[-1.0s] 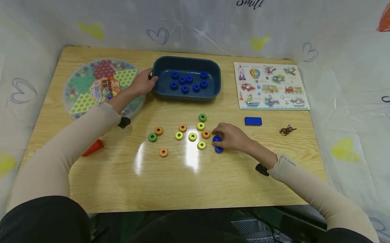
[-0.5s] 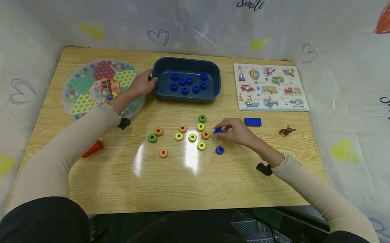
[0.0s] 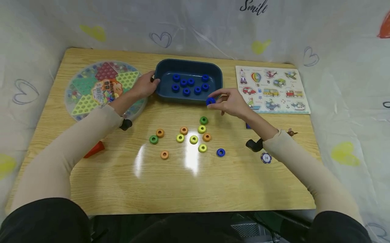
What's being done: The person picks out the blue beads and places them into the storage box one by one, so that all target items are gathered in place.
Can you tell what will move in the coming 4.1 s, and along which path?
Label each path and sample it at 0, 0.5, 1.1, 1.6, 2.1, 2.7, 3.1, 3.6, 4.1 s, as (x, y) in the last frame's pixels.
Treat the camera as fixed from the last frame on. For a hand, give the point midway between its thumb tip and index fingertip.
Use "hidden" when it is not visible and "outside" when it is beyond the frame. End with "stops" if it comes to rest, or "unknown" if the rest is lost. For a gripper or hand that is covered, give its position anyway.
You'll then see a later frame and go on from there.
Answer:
blue ring bead: (211, 101) (201, 78) (198, 82) stops
blue ring bead: (221, 153) (221, 153) (221, 153) (221, 153) (221, 153) (221, 147) (217, 111) (206, 92) (205, 96)
right hand: (207, 101) (197, 79) (196, 79) (207, 91) (221, 147) (218, 149) (214, 114) (204, 94) (205, 98)

